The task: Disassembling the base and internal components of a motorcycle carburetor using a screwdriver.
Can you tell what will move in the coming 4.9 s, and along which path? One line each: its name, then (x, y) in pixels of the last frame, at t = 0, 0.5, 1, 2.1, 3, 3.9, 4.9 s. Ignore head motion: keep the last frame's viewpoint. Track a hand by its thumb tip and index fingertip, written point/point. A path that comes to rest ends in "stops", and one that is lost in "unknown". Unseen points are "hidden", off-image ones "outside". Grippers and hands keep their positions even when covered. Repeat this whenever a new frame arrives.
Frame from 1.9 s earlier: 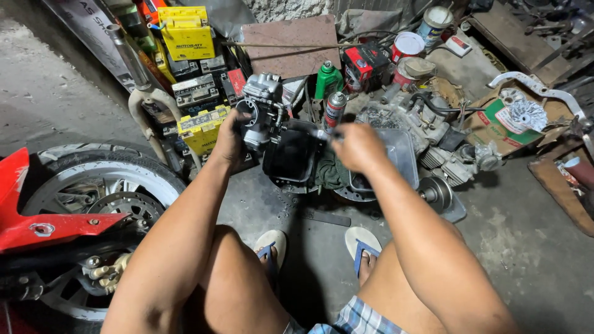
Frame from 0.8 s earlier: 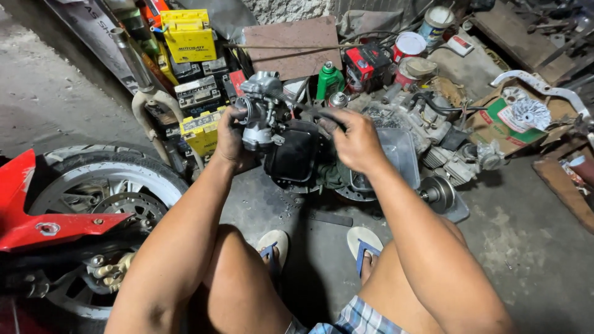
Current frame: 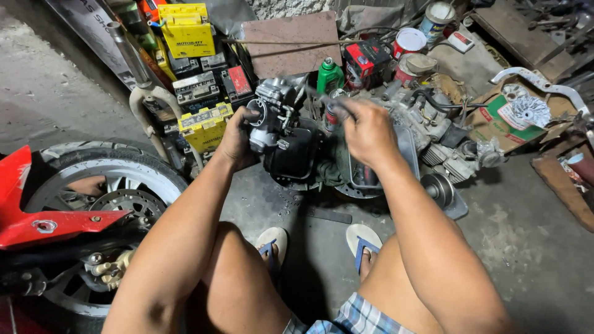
silver metal carburetor: (272, 112) (268, 113) (270, 104) (273, 101) (270, 97) (263, 103) (265, 105)
long-handled cleaning brush: (330, 103) (327, 103) (330, 124) (335, 104) (331, 108) (319, 105) (316, 146)
left hand: (259, 110)/(271, 116) (254, 109)/(268, 116) (273, 127)/(252, 105) (259, 113)/(273, 81) (247, 111)/(266, 72) (270, 131)/(241, 87) (269, 138)/(246, 92)
right hand: (340, 111)/(335, 107) (339, 114)/(335, 109) (340, 133)/(341, 125) (344, 115)/(350, 109) (343, 119)/(352, 112) (336, 119)/(335, 117) (324, 160)/(333, 154)

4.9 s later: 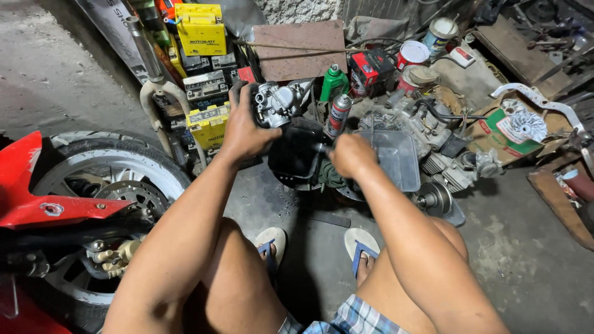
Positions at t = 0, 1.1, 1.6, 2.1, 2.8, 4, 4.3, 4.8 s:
long-handled cleaning brush: (321, 148) (330, 109) (332, 110) (337, 100) (320, 147) (342, 111) (327, 137) (331, 119)
left hand: (277, 136)/(258, 91) (287, 137)/(267, 96) (280, 131)/(263, 91) (275, 130)/(262, 91) (276, 130)/(255, 79) (272, 126)/(279, 85) (280, 139)/(269, 89) (275, 138)/(259, 91)
right hand: (329, 162)/(337, 157) (346, 123)/(345, 122) (346, 122)/(345, 120) (342, 111)/(341, 115) (325, 155)/(338, 153) (353, 122)/(355, 127) (339, 147)/(341, 149) (342, 126)/(344, 134)

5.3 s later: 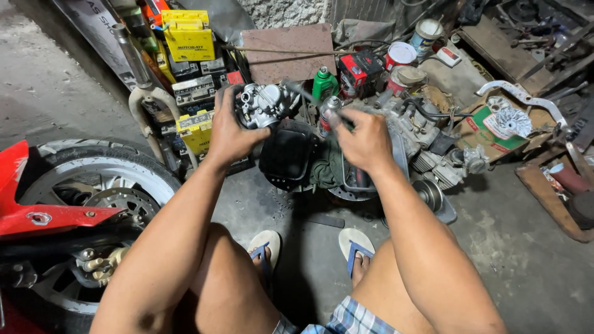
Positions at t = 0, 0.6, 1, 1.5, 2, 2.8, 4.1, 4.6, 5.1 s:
long-handled cleaning brush: (323, 109) (316, 109) (314, 137) (315, 134) (315, 113) (314, 109) (309, 120) (310, 119) (313, 115)
left hand: (265, 135)/(243, 91) (269, 134)/(248, 90) (265, 126)/(240, 93) (258, 117)/(242, 107) (258, 115)/(252, 117) (264, 105)/(257, 114) (251, 103)/(244, 115) (252, 106)/(247, 117) (266, 104)/(256, 111)
right hand: (330, 120)/(332, 128) (326, 120)/(328, 123) (323, 151)/(328, 147) (336, 152)/(333, 138) (331, 124)/(331, 121) (324, 116)/(322, 114) (324, 128)/(324, 127) (326, 128)/(329, 125) (327, 123)/(327, 123)

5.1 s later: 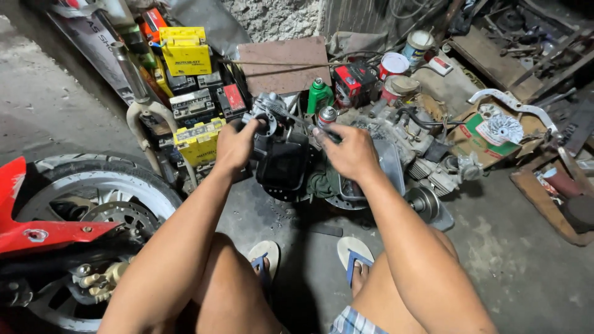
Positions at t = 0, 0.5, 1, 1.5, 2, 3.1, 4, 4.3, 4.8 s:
silver metal carburetor: (265, 118) (268, 115) (276, 117) (279, 116) (276, 118) (254, 122) (264, 117) stops
long-handled cleaning brush: (309, 127) (314, 122) (318, 120) (330, 119) (326, 118) (316, 115) (326, 113) (325, 115) (322, 120)
left hand: (262, 117)/(252, 124) (265, 114)/(260, 122) (270, 120)/(261, 124) (273, 121)/(263, 122) (268, 120)/(259, 118) (245, 136)/(241, 117) (257, 132)/(247, 113) (263, 132)/(256, 115) (253, 119)/(255, 123)
right hand: (322, 135)/(323, 134) (324, 131)/(325, 129) (328, 125)/(330, 128) (342, 125)/(343, 134) (337, 123)/(336, 129) (330, 124)/(329, 120) (337, 123)/(336, 123) (334, 123)/(335, 124) (332, 127)/(331, 127)

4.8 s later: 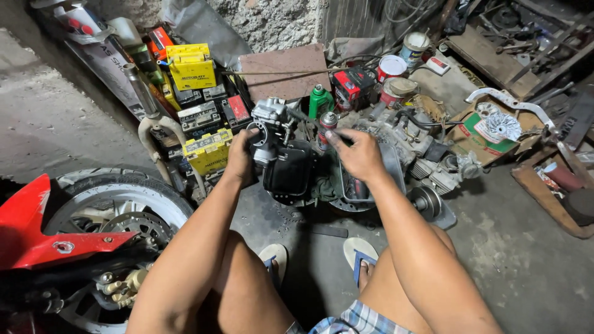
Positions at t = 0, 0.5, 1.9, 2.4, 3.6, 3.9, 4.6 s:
silver metal carburetor: (268, 129) (267, 132) (274, 134) (275, 137) (274, 130) (276, 129) (282, 128)
long-handled cleaning brush: (321, 128) (320, 124) (329, 145) (323, 131) (327, 134) (332, 130) (331, 129)
left hand: (256, 129)/(259, 133) (254, 129)/(267, 133) (275, 162)/(258, 116) (269, 161)/(269, 117) (270, 156)/(277, 122) (269, 153)/(275, 117) (274, 147)/(278, 120)
right hand: (331, 135)/(331, 135) (326, 132)/(324, 131) (336, 153)/(339, 141) (336, 136)/(343, 139) (342, 140)/(347, 144) (344, 136)/(351, 140) (340, 132)/(350, 137)

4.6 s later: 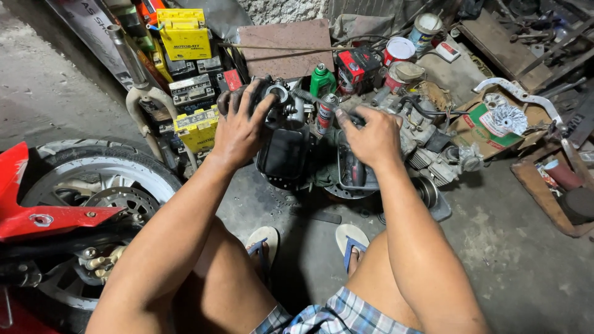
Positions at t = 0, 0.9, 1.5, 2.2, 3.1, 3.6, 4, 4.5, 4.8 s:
long-handled cleaning brush: (332, 109) (325, 111) (330, 110) (334, 105) (340, 104) (345, 100) (347, 104) (345, 106) (337, 111)
left hand: (270, 125)/(276, 96) (266, 126)/(265, 89) (267, 126)/(265, 88) (271, 133)/(276, 93) (273, 130)/(274, 94) (269, 126)/(263, 97) (270, 125)/(265, 98) stops
right hand: (341, 113)/(351, 119) (332, 118)/(343, 120) (335, 113)/(346, 117) (342, 112)/(351, 114) (350, 112)/(360, 118) (358, 108)/(361, 116) (354, 110)/(365, 115) (353, 111)/(361, 116) (342, 115)/(349, 116)

